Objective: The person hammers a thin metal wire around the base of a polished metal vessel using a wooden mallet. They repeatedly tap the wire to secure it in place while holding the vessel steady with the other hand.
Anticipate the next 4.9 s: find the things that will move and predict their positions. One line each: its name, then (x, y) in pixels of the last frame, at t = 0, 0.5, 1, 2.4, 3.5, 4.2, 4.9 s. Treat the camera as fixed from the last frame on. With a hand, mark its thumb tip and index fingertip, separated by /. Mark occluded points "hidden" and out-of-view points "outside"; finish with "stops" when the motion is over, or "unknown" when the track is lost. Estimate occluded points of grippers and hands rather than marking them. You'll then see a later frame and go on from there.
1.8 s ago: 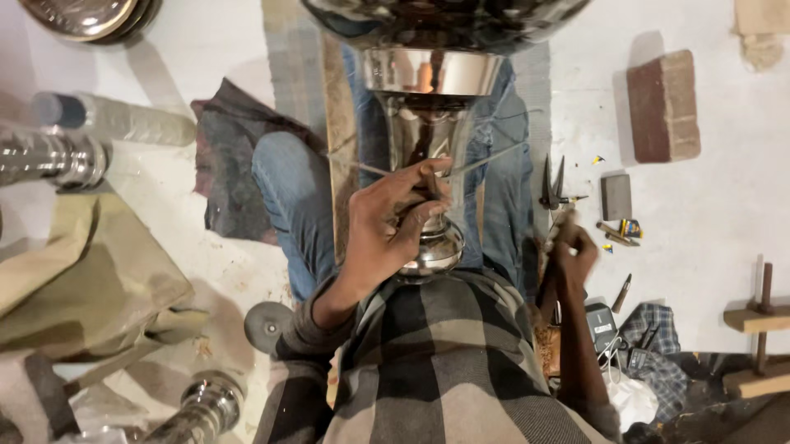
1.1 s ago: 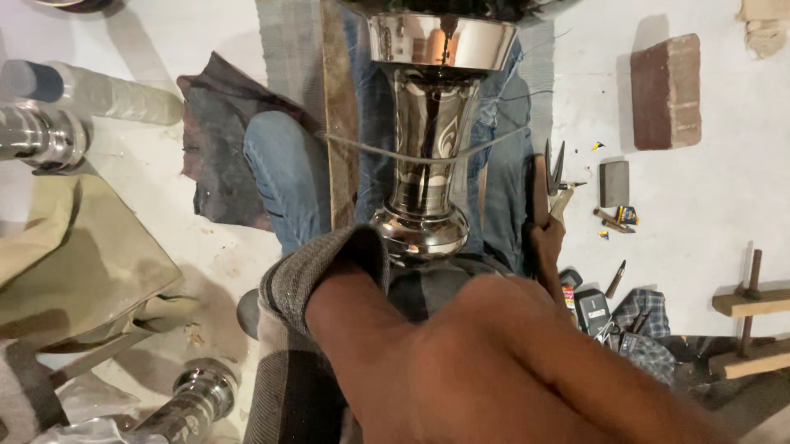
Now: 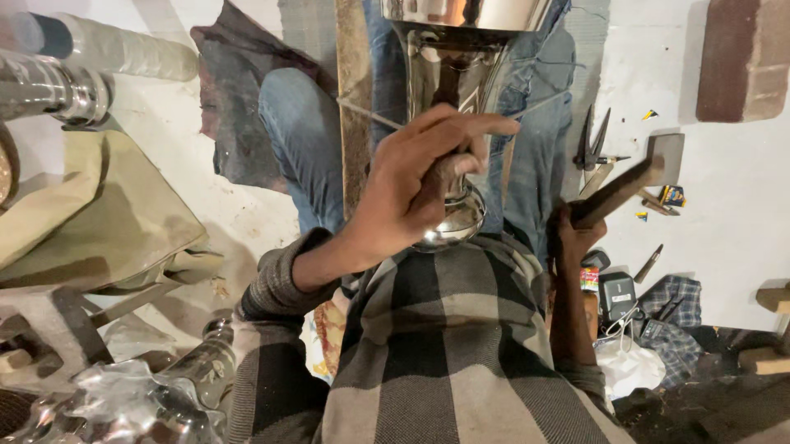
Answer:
wooden mallet stick: (615, 191) (569, 158) (549, 176) (593, 185) (589, 204) (614, 193) (619, 190)
small metal chisel: (464, 148) (457, 139) (477, 163) (490, 162) (482, 171) (496, 177) (472, 181)
left hand: (461, 161)/(505, 130) (451, 165)/(474, 131) (439, 178)/(484, 142) (440, 180)/(480, 143) (438, 190)/(474, 147) (452, 186)/(484, 155) (423, 214)/(467, 155)
right hand: (561, 188)/(567, 194) (539, 202)/(552, 202) (522, 214)/(536, 215) (600, 223)/(612, 201) (585, 242)/(601, 188) (566, 242)/(576, 221) (592, 247)/(596, 218)

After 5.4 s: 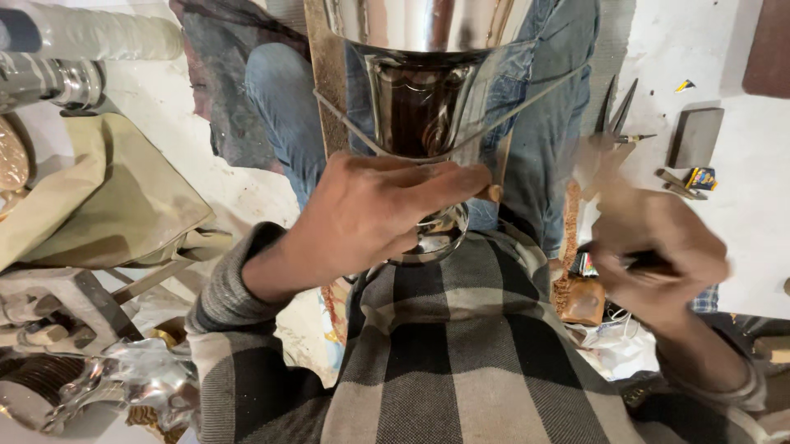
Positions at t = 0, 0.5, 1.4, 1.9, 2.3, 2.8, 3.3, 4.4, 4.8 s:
wooden mallet stick: (623, 203) (577, 185) (702, 202) (787, 216) outside outside (618, 163) (658, 156) (599, 145)
small metal chisel: (486, 192) (482, 184) (475, 170) (493, 189) (499, 173) (499, 188) hidden hidden hidden
left hand: (426, 184)/(479, 168) (420, 221)/(445, 161) (408, 189)/(460, 155) (430, 181)/(482, 161) (434, 174)/(480, 153) (438, 169)/(492, 168) (429, 167)/(461, 134) (428, 170)/(453, 131) (426, 155)/(458, 136)
right hand: (606, 231)/(627, 205) (651, 240)/(659, 186) (690, 267)/(722, 192) (700, 258)/(740, 188) (727, 247)/(687, 232) (692, 271)/(710, 244) (740, 249)/(711, 163) (775, 258)/(765, 185) (748, 243)/(684, 148)

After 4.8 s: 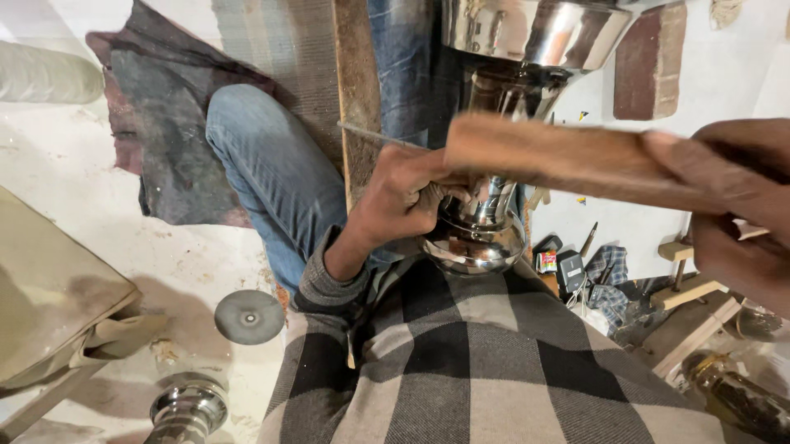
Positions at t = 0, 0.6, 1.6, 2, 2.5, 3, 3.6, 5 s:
wooden mallet stick: (586, 160) (602, 183) (498, 179) (431, 276) (513, 173) (529, 188) (522, 183) (612, 187)
small metal chisel: hidden hidden hidden (377, 163) (406, 210) (386, 195) (482, 168) (524, 173)
large polished metal vase: (516, 91) (516, 91) (516, 91) (480, 98) (471, 95) (477, 91) (457, 89) (489, 100)
left hand: (439, 185)/(476, 164) (437, 180)/(479, 171) (403, 167)/(414, 154) (406, 184)/(387, 160) (415, 229)/(410, 200) (392, 209)/(389, 181) (469, 178)/(489, 152) (463, 194)/(516, 160)
right hand: (704, 215)/(664, 153) (687, 207)/(665, 177) (586, 215)/(535, 169) (487, 287)/(491, 230) (472, 225)/(475, 189) (467, 253)/(480, 206) (477, 234)/(486, 208) (603, 227)/(626, 180)

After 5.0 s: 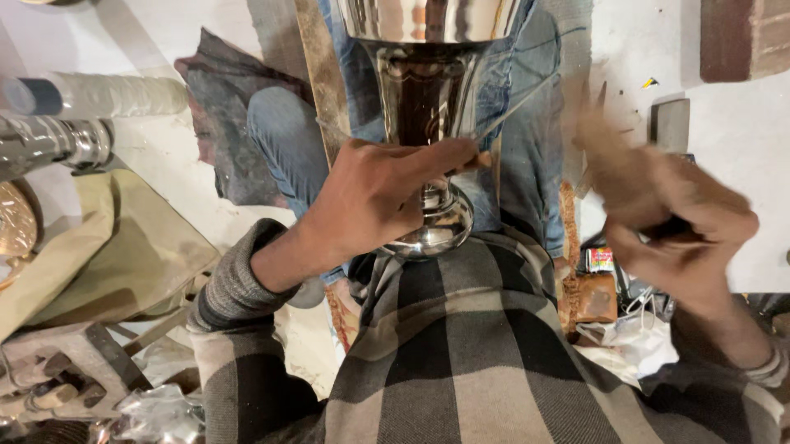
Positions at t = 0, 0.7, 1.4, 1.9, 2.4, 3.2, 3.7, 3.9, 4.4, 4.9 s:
wooden mallet stick: (620, 173) (578, 154) (544, 150) (560, 145) (657, 177) (578, 157) (628, 174) (637, 123) (564, 128) (587, 159)
small metal chisel: (476, 159) (401, 173) (344, 171) (464, 161) (478, 164) (464, 167) (454, 168) (424, 156) (432, 159) (440, 162)
left hand: (413, 182)/(460, 145) (383, 162)/(410, 153) (358, 167)/(365, 159) (410, 170)/(456, 138) (410, 167)/(471, 149) (404, 178)/(437, 148) (401, 161)/(451, 147) (393, 164)/(419, 144) (392, 165)/(421, 133) (406, 157)/(442, 145)
right hand: (615, 222)/(628, 163) (584, 198)/(584, 139) (502, 213)/(506, 228) (518, 211)/(524, 196) (637, 232)/(657, 165) (665, 224)/(640, 130) (636, 220)/(636, 145) (677, 223)/(626, 140) (679, 196)/(640, 103) (649, 225)/(623, 119)

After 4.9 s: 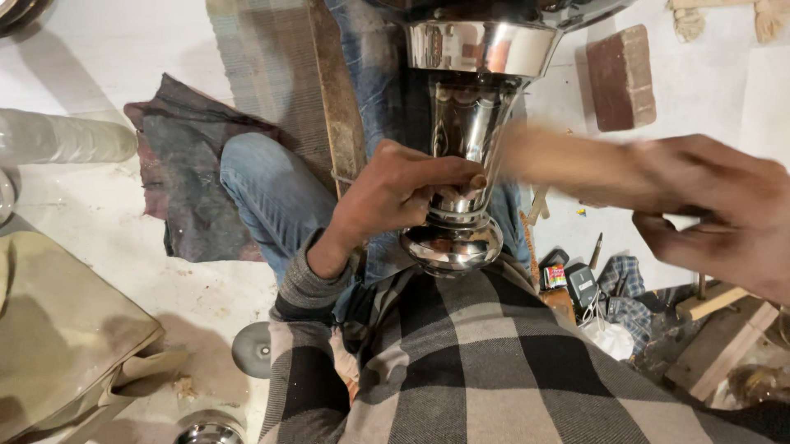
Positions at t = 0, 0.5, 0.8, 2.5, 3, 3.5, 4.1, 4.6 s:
wooden mallet stick: (592, 170) (569, 116) (566, 134) (655, 32) (622, 59) (587, 86) (519, 161) (577, 176)
small metal chisel: (473, 183) (460, 159) hidden hidden hidden hidden (492, 175) (490, 184)
large polished metal vase: (473, 105) (473, 105) (473, 105) (464, 94) (454, 100) (440, 110) stops
left hand: (436, 182)/(478, 167) (435, 190)/(457, 163) (429, 190)/(455, 158) unknown
right hand: (641, 214)/(624, 137) (653, 171)/(608, 94) (660, 187)/(613, 121) outside unknown

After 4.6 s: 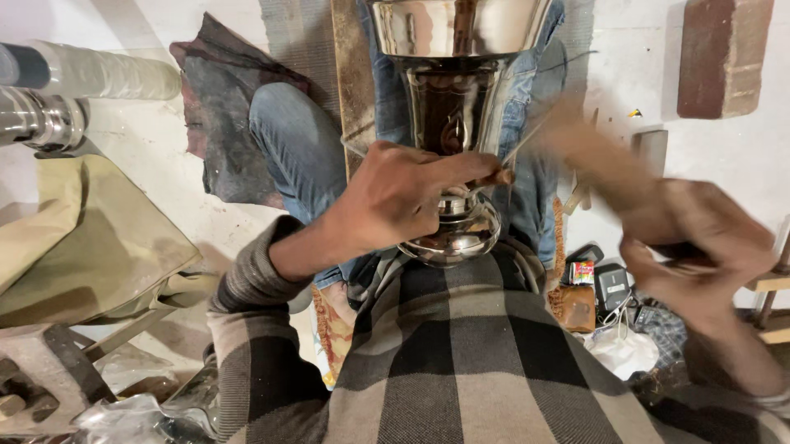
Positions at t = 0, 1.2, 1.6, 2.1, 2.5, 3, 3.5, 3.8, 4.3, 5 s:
wooden mallet stick: (611, 179) (634, 183) (573, 191) (565, 172) (594, 159) (638, 170) (620, 145) (612, 150) (593, 164) (535, 134)
small metal chisel: (496, 178) hidden hidden hidden hidden (430, 154) (400, 163) (451, 170) (476, 167) (464, 159)
large polished metal vase: (454, 94) (454, 94) (454, 94) (454, 94) (454, 94) (456, 93) (443, 105) (429, 99) stops
left hand: (430, 187)/(491, 155) (269, 204)/(278, 209) (310, 273)/(327, 287) (334, 272)/(361, 282) (295, 220)/(299, 217) (437, 166)/(442, 137) (410, 172)/(401, 142) (434, 170)/(457, 159) (441, 162)/(480, 153) (425, 164)/(455, 143)
right hand: (632, 233)/(645, 208) (522, 212)/(539, 194) (501, 210)/(511, 192) (498, 203)/(505, 184) (505, 197)/(512, 182) (521, 208)/(536, 185) (519, 209)/(528, 198) (552, 206)/(553, 193) (621, 237)/(644, 168) (653, 207)/(599, 136)

